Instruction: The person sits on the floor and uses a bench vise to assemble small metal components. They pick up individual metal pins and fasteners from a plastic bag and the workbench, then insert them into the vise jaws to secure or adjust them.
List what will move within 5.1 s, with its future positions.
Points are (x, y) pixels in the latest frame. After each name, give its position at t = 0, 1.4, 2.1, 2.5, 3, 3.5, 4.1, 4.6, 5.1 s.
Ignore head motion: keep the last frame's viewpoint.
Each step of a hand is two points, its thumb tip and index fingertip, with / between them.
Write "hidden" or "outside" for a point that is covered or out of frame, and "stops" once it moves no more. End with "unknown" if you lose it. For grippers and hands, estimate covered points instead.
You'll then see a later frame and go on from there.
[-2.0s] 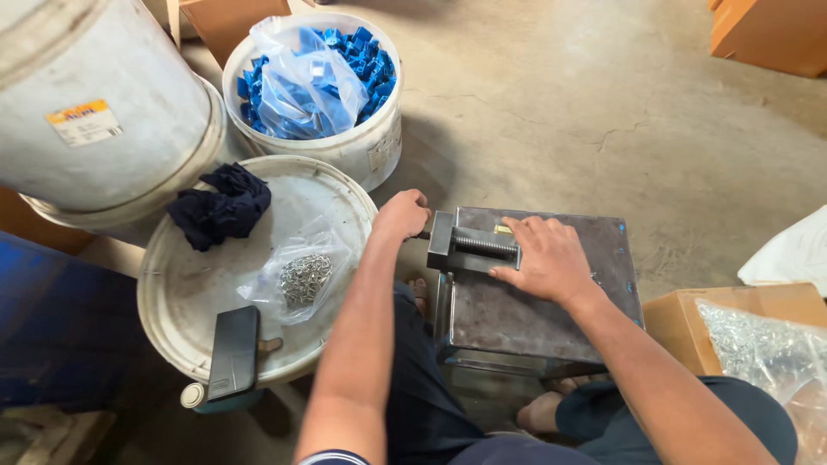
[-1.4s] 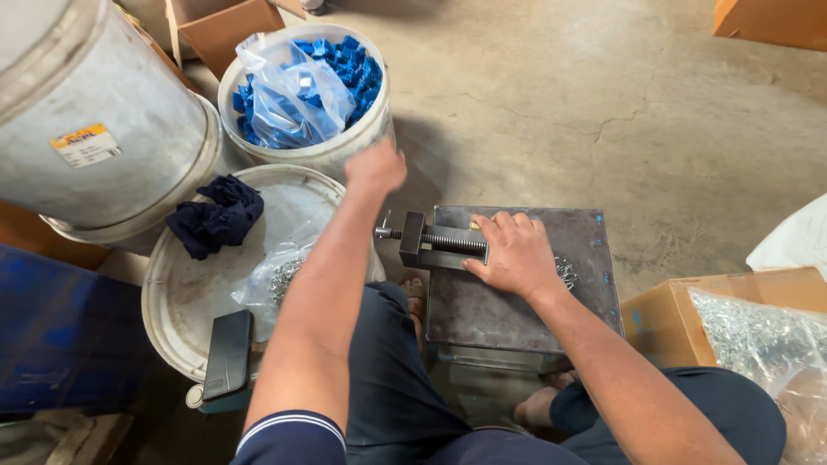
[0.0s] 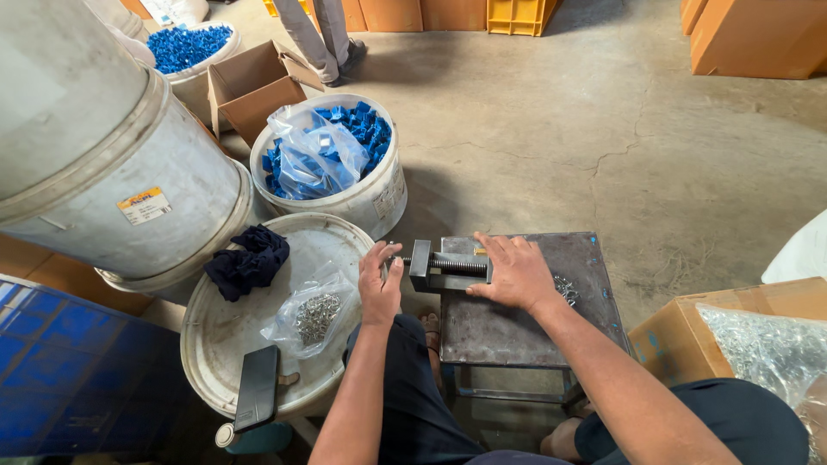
left hand: (399, 260)/(387, 241) (395, 241)/(397, 264) (382, 247)/(384, 255) (464, 288)/(499, 308) (455, 270)/(515, 294) (458, 270)/(509, 293) (462, 270)/(506, 288) (463, 270)/(512, 289) (466, 271)/(517, 293)
right hand: (469, 294)/(478, 234) (469, 292)/(475, 235) (473, 293)/(483, 225) (491, 299)/(489, 227) (489, 317)/(479, 254) (494, 310)/(480, 252) (482, 305)/(486, 253) (487, 299)/(487, 257) (504, 299)/(494, 264)

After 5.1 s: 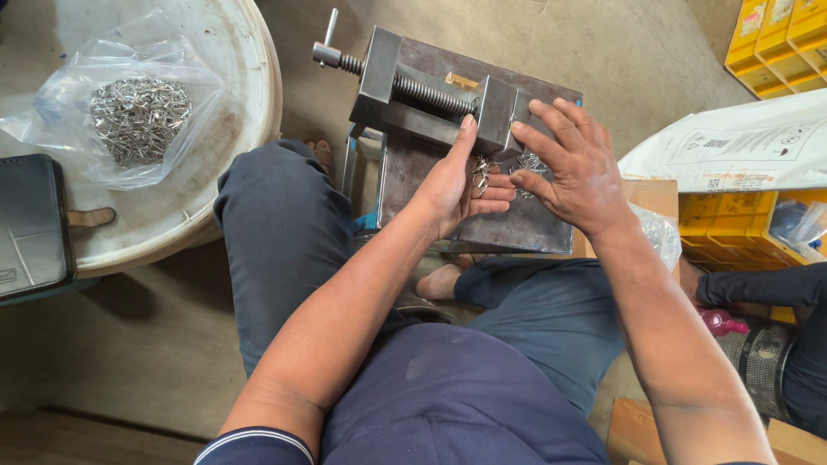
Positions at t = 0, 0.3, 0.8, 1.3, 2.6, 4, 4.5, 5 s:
handful of metal pins: (481, 177) (484, 175) (483, 179) (480, 181) (482, 178) (452, 184) (451, 189) (181, 146)
left hand: (465, 120)/(505, 169) (466, 120)/(507, 167) (466, 121)/(508, 167) (468, 124)/(510, 162) (490, 158)/(495, 167) (458, 159)/(465, 174) (436, 140)/(471, 172) (155, 110)/(183, 119)
right hand: (508, 182)/(517, 129) (506, 177)/(518, 120) (512, 151)/(532, 101) (481, 174)/(514, 108) (554, 236)/(553, 218) (488, 215)/(500, 213) (492, 195)/(487, 186) (565, 196)/(564, 195)

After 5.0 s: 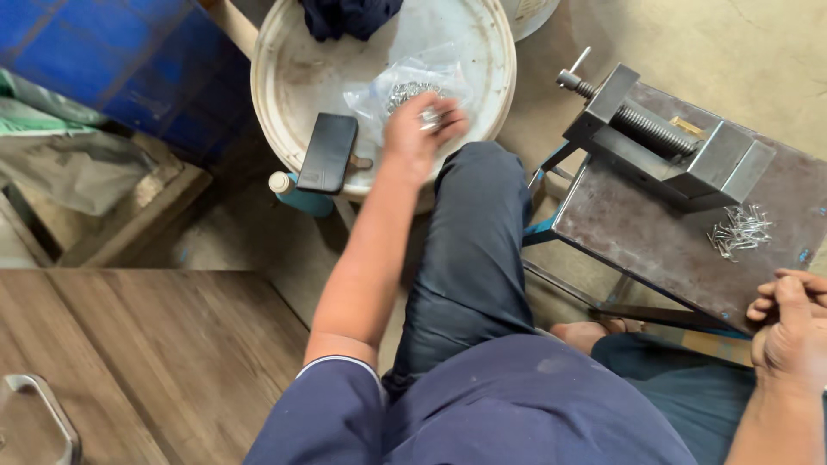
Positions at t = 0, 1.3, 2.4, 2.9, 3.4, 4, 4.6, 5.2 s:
small metal pin: hidden hidden hidden (726, 234) (741, 220) (777, 148) (769, 156) hidden
left hand: (428, 92)/(440, 102) (514, 126)/(500, 101) (726, 257)/(731, 231) (724, 253)/(716, 226) (756, 214)/(746, 217) (732, 90)/(718, 102) (758, 207)/(744, 196) (730, 254)/(713, 246)
right hand: (785, 288)/(783, 288) (748, 267)/(745, 260) (721, 252)/(724, 247) (731, 244)/(727, 242) (740, 238)/(739, 228) (788, 153)/(795, 147) (774, 174)/(785, 157) (762, 192)/(758, 180)

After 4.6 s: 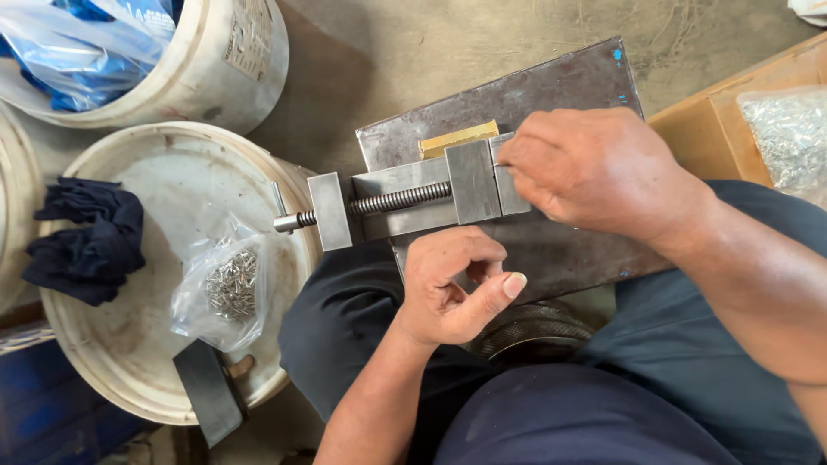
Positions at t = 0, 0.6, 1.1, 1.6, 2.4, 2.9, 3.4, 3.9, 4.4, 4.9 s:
small metal pin: hidden hidden (520, 136) (513, 160) (508, 159) hidden hidden hidden hidden hidden
small metal pin: hidden hidden hidden hidden hidden hidden (556, 205) (535, 215) (496, 165) hidden
left hand: (519, 275)/(501, 267) (550, 290)/(533, 279) (545, 284)/(535, 270) (565, 301)/(550, 288) (572, 309)/(554, 292) (549, 283)/(525, 274) (555, 269)/(539, 248) (528, 248)/(521, 242) (529, 251)/(517, 238) (527, 246)/(514, 230)
right hand: (518, 175)/(511, 157) (541, 145)/(527, 138) (542, 141)/(539, 132) (530, 153)/(530, 160) (516, 150)/(529, 161) (550, 181)/(546, 166) (566, 197)/(564, 187) (539, 207)/(544, 199) (506, 159)/(512, 154) (559, 180)/(560, 170)

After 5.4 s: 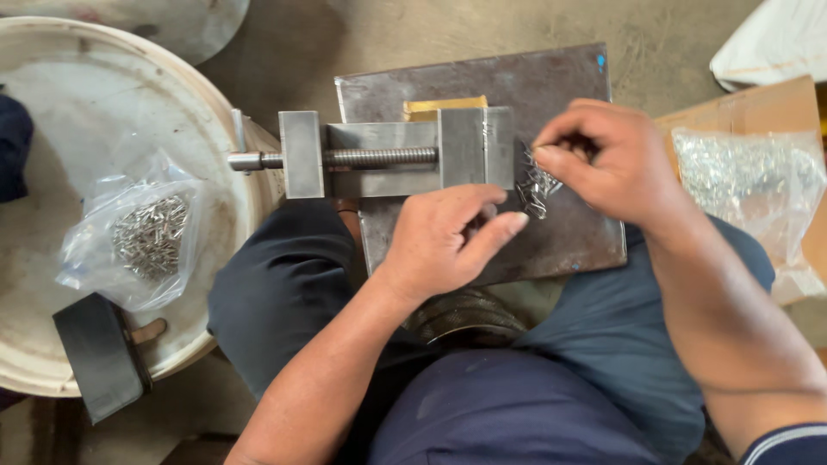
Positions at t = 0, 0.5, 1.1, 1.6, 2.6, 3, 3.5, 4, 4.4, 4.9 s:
small metal pin: (532, 155) (509, 188) (492, 134) (494, 133) hidden hidden hidden hidden hidden hidden
small metal pin: hidden hidden hidden hidden hidden (538, 133) (504, 181) (502, 182) (510, 132) (497, 127)
left hand: (521, 221)/(504, 197) (506, 204)/(504, 205) (514, 212)/(507, 197) (518, 215)/(510, 200) (509, 209)/(503, 199) (515, 212)/(506, 197) (505, 200)/(509, 199) (498, 197)/(502, 201) stops
right hand: (538, 153)/(545, 144) (524, 186)/(526, 176) (503, 128)/(514, 124) (503, 129)/(511, 125) (547, 141)/(548, 131) (547, 137)/(550, 127) (514, 177)/(521, 167) (521, 178)/(525, 168) (526, 126)/(535, 122) (509, 125)/(515, 121)

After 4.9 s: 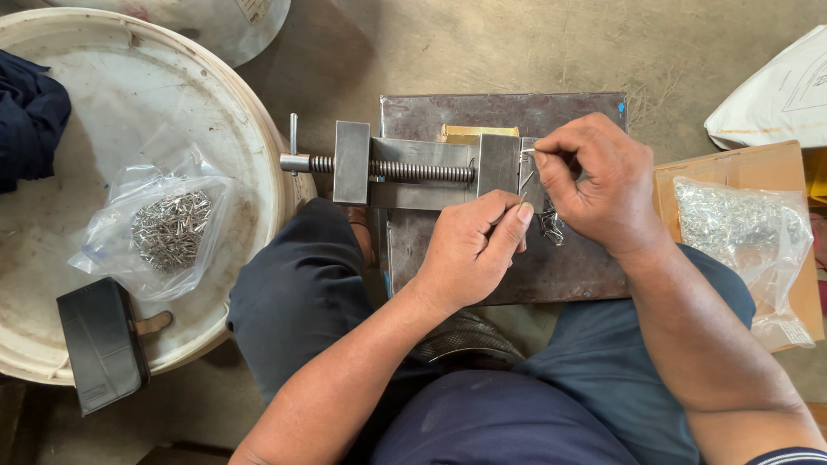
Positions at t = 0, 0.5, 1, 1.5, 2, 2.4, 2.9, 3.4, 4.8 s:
small metal pin: hidden hidden hidden (534, 207) (537, 192) (529, 154) hidden hidden hidden
small metal pin: hidden hidden hidden hidden hidden hidden hidden (526, 203) (523, 162)
left hand: (527, 211)/(528, 220) (522, 207)/(532, 216) (531, 226)/(542, 222) (525, 212)/(530, 235) (516, 205)/(522, 226) (519, 209)/(519, 222) (518, 206)/(518, 220) (513, 203)/(514, 217) (467, 189)/(469, 193)
right hand: (540, 151)/(546, 147) (547, 179)/(548, 166) (534, 211)/(537, 201) (540, 212)/(541, 201) (550, 187)/(550, 179) (539, 152)/(544, 149) (547, 176)/(550, 166) (533, 223)/(532, 211) (527, 167)/(531, 157)

